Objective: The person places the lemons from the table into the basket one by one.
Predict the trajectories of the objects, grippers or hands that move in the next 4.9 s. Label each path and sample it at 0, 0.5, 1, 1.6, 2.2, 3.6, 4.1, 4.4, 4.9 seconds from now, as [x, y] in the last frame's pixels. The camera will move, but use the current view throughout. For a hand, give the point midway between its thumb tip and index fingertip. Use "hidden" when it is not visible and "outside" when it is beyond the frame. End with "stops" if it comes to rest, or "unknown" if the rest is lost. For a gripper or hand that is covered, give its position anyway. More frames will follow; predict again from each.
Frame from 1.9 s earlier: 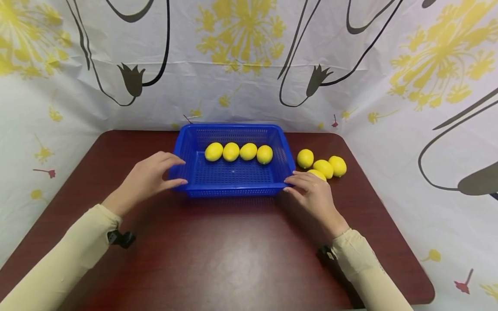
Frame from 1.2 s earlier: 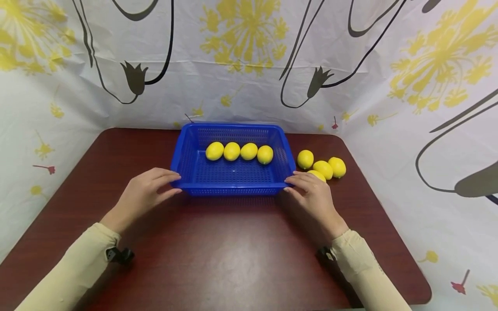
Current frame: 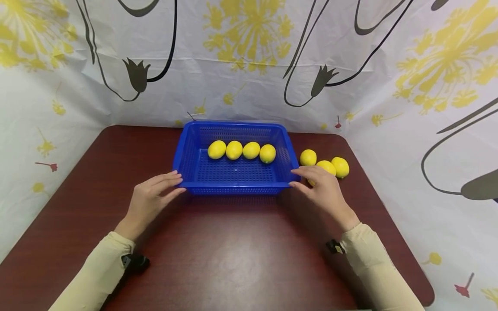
yellow lemon: [308, 158] [308, 158] [308, 158] [308, 158] [307, 158] [308, 157] [310, 150] [311, 146] [308, 141]
right hand: [296, 178] [317, 152] [318, 150] [314, 155] [311, 157] [311, 161] [314, 154] [316, 150] [314, 144]

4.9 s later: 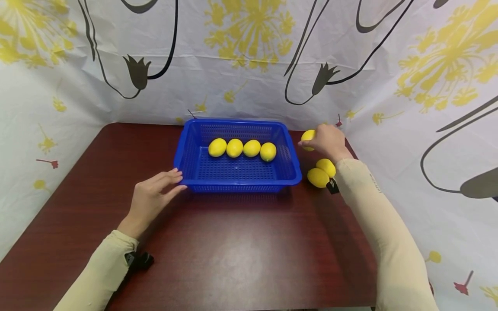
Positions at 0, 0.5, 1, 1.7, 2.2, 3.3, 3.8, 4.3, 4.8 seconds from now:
yellow lemon: [309, 139] [305, 133] [290, 129] [264, 122] [242, 121] [211, 137] [204, 149] [202, 157] [201, 159]
right hand: [315, 142] [310, 136] [295, 132] [268, 127] [246, 126] [213, 141] [206, 150] [203, 158] [202, 161]

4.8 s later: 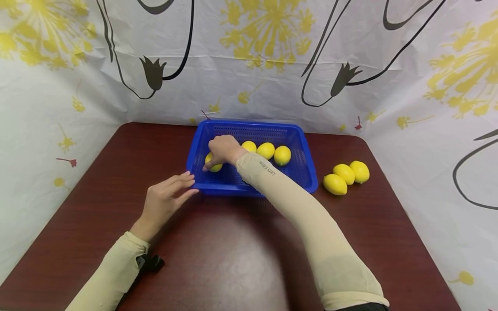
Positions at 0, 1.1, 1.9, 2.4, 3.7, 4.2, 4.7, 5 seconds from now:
right hand: [215, 164] [216, 166] [217, 164] [217, 156] [263, 128] [303, 135] [332, 150] [335, 164]

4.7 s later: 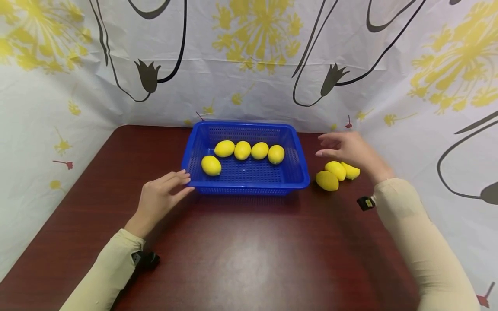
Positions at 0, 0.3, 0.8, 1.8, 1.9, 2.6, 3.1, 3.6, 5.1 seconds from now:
yellow lemon: [327, 181] [327, 181] [327, 181] [326, 183] [326, 183] [327, 182] [328, 180] [331, 171] [323, 153]
right hand: [321, 147] [325, 161] [328, 174] [329, 184] [330, 185] [329, 185] [331, 180] [335, 172] [326, 153]

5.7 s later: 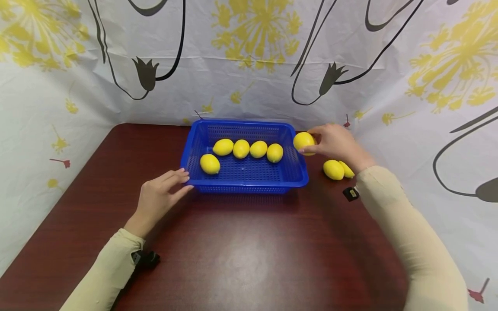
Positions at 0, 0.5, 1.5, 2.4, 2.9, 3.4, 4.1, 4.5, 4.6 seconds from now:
yellow lemon: [304, 143] [289, 136] [256, 131] [231, 137] [228, 146] [226, 151] [225, 155] stops
right hand: [308, 147] [292, 140] [259, 135] [236, 141] [231, 149] [229, 153] [229, 157] stops

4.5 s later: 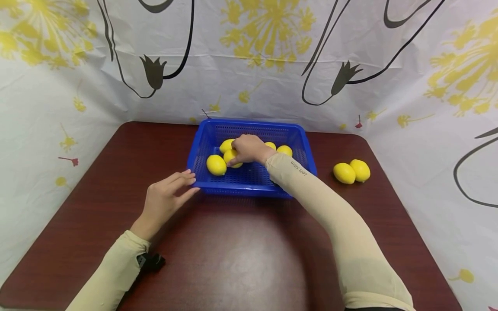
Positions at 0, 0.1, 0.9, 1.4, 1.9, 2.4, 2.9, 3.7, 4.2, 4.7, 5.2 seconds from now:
right hand: [238, 160] [237, 160] [235, 161] [235, 162] [236, 163] [238, 157] [241, 144] [265, 139] [285, 140] [304, 143] [320, 143]

